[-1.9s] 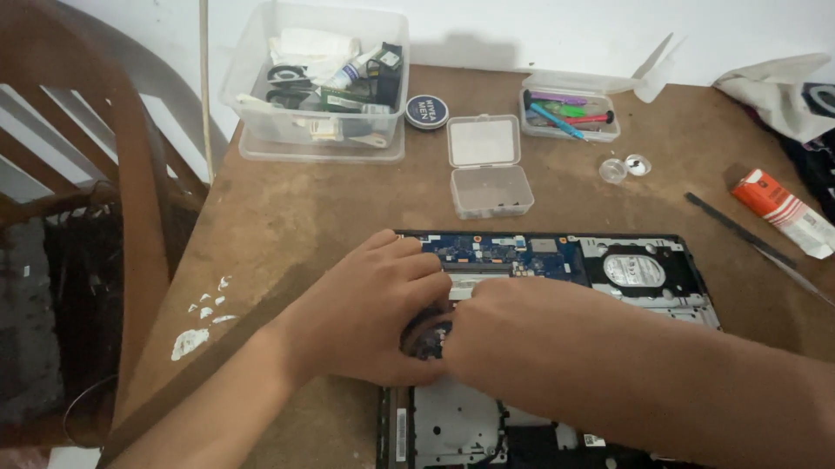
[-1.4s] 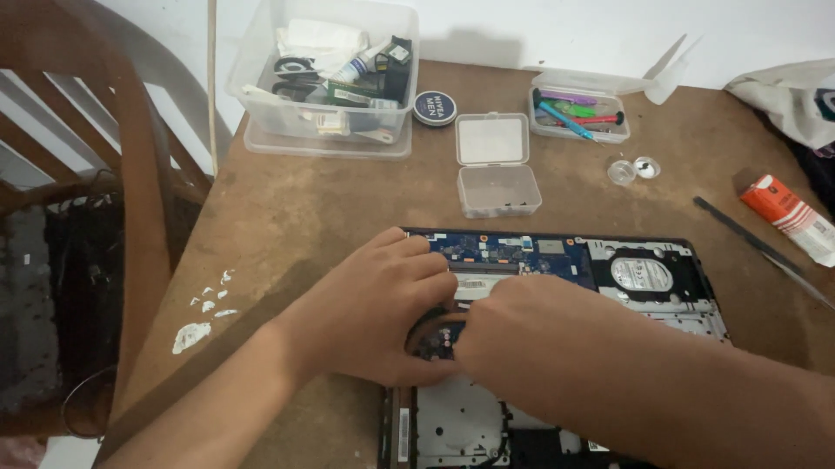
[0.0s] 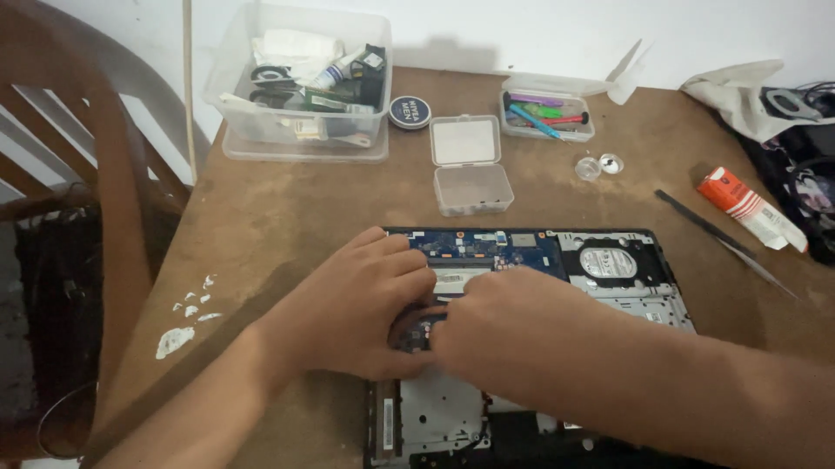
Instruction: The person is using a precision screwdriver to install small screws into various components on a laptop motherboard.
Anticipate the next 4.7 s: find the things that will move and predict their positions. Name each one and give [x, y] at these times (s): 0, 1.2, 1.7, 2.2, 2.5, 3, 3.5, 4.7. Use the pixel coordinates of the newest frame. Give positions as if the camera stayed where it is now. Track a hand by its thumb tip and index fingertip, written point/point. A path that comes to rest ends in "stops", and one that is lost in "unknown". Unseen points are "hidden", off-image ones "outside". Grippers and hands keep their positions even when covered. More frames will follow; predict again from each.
left hand: [438, 353]/[407, 311] [437, 350]/[409, 311] [438, 351]/[409, 310] [436, 353]/[407, 312] [428, 356]/[408, 312] [432, 359]/[414, 309] [446, 362]/[414, 311] [457, 226]/[444, 173]
right hand: [480, 346]/[487, 360] [469, 352]/[473, 372] [480, 366]/[484, 388] [477, 358]/[481, 384] [468, 335]/[464, 356] [472, 354]/[481, 385] [510, 338]/[499, 353] [623, 227]/[628, 202]

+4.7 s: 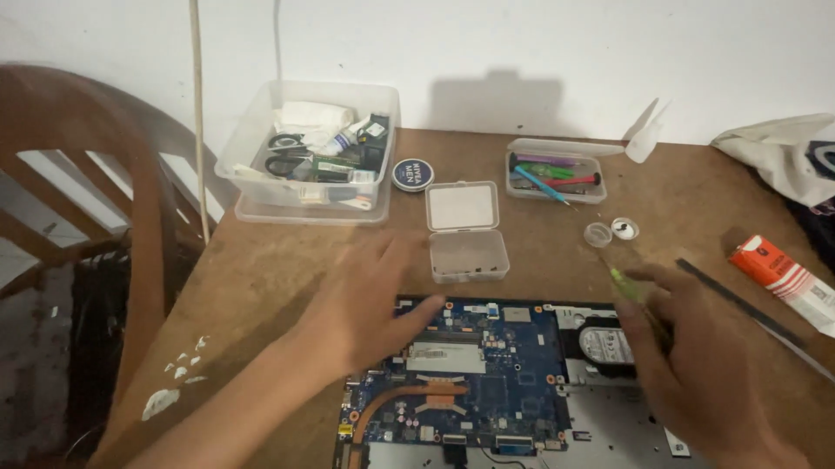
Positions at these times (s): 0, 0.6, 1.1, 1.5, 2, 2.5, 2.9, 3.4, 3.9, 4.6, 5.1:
small clear hinged plastic screw box: [466, 232] [473, 222] [499, 344] [504, 353] [499, 351] [499, 352] [505, 354] [515, 357] [523, 359] [526, 374] [527, 374]
lime green precision screwdriver: [634, 300] [640, 298] [611, 363] [625, 378] [632, 387] [660, 334] [590, 347] [596, 349] [598, 352] [608, 361] [607, 359]
left hand: [441, 296]/[434, 239] [450, 271]/[441, 218] [470, 416]/[458, 338] [472, 414]/[465, 348] [472, 417]/[460, 345] [474, 421]/[466, 352] [479, 426]/[475, 378] [503, 457]/[517, 409] outside/[495, 386] [456, 400]/[456, 393] [461, 401]/[454, 400]
right hand: [627, 305]/[635, 276] [627, 310]/[624, 296] [591, 388]/[582, 361] [608, 405]/[606, 364] [636, 411]/[635, 399] [618, 455]/[659, 308] [555, 394]/[581, 327] [556, 374]/[583, 332] [556, 378]/[581, 335] [565, 394]/[592, 340] [565, 391]/[594, 336]

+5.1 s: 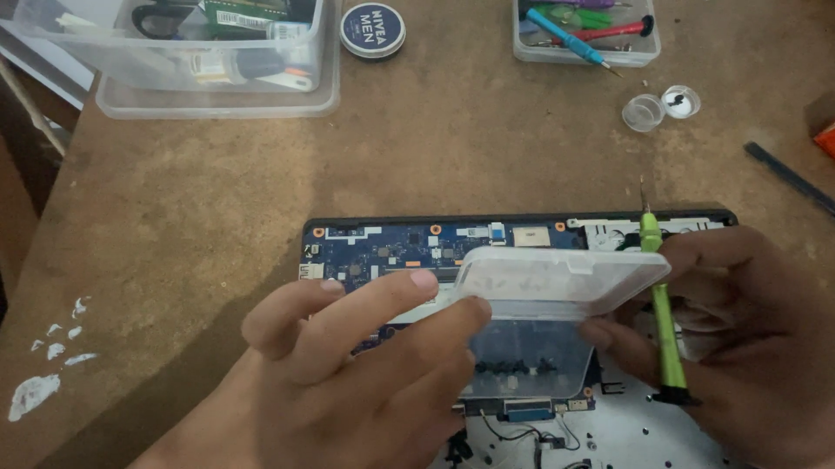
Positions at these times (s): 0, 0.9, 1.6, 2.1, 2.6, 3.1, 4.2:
small clear hinged plastic screw box: [541, 318] [545, 319] [541, 315] [543, 317] [545, 317] [549, 320] [526, 326]
left hand: [459, 393]/[447, 384] [442, 381]/[481, 347] [473, 379]/[474, 373] [504, 376]/[481, 393] [468, 382]/[457, 379] [453, 377]/[449, 374] [467, 399]/[452, 333]
right hand: [594, 340]/[645, 268] [595, 337]/[649, 270] [592, 336]/[643, 264] [590, 337]/[646, 267] [594, 336]/[646, 266] [597, 339]/[661, 269] [605, 335]/[666, 269]

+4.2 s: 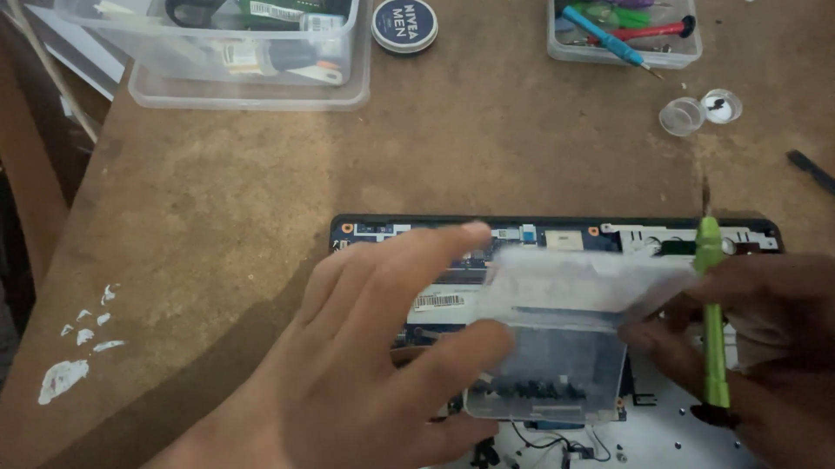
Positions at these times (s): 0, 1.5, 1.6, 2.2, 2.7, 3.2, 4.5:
small clear hinged plastic screw box: [561, 331] [553, 342] [550, 341] [492, 203] [469, 105] [453, 115] [453, 115]
lime green precision screwdriver: [712, 313] [622, 442] [643, 441] [825, 353] outside outside [757, 364]
tiny black screw: hidden hidden hidden [618, 331] [643, 272] [642, 275] [553, 358]
left hand: [499, 403]/[491, 336] [510, 416]/[502, 331] [506, 409]/[499, 328] [477, 325]/[437, 179] [468, 198]/[427, 90] [455, 217]/[405, 100] [566, 401]/[561, 364]
right hand: [638, 343]/[708, 278] [616, 468]/[574, 424] [636, 464]/[632, 451] outside/[815, 334] outside/[828, 268] outside/[812, 271] [743, 370]/[708, 345]

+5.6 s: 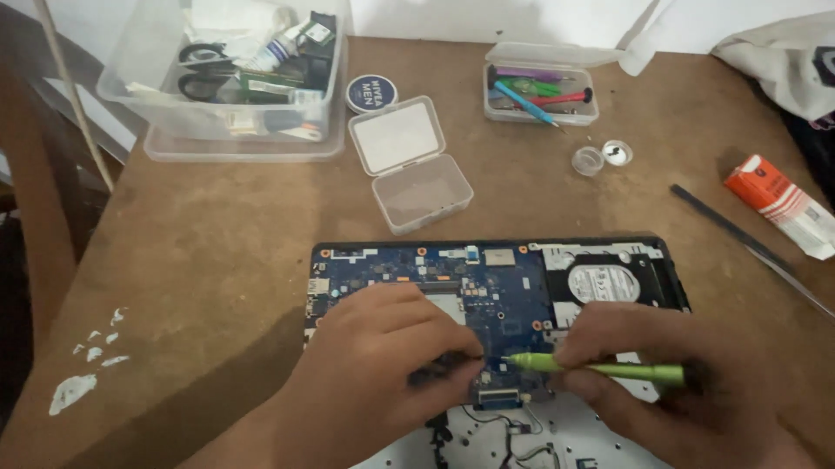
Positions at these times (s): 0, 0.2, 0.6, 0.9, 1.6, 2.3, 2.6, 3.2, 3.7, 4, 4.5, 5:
lime green precision screwdriver: [600, 369] [615, 372] [699, 317] [662, 316] [596, 304] [621, 297] [623, 268] [637, 269] [677, 245] [694, 236] [664, 218] [659, 221]
tiny black screw: [484, 360] [510, 363] hidden hidden hidden hidden hidden hidden hidden hidden hidden hidden
left hand: [484, 358]/[474, 358] [507, 363]/[495, 362] [512, 350]/[510, 343] [516, 363]/[506, 362] [510, 388]/[500, 381] [507, 384]/[499, 384] [507, 386]/[502, 385] [506, 382]/[502, 383] [506, 383]/[505, 383] [509, 385]/[502, 388] [502, 383]/[492, 392] [486, 357]/[487, 360]
right hand: [570, 381]/[568, 362] [586, 383]/[577, 378] [668, 321]/[647, 331] [637, 324]/[617, 316] [601, 328]/[575, 382] [616, 314]/[593, 371] [623, 284]/[653, 341] [623, 281]/[653, 326] [661, 255]/[632, 294] [663, 234]/[703, 285] [669, 229]/[660, 220] [670, 235]/[663, 224]

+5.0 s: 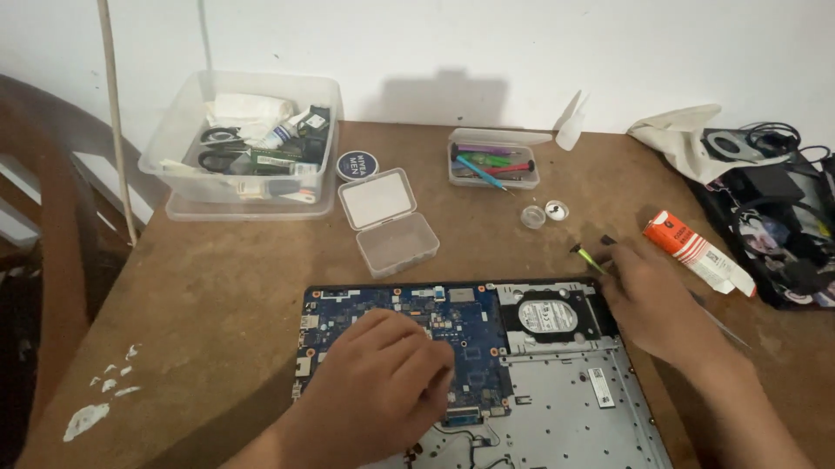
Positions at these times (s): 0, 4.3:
left hand: [444, 369]/[445, 371] [291, 295]/[282, 298]

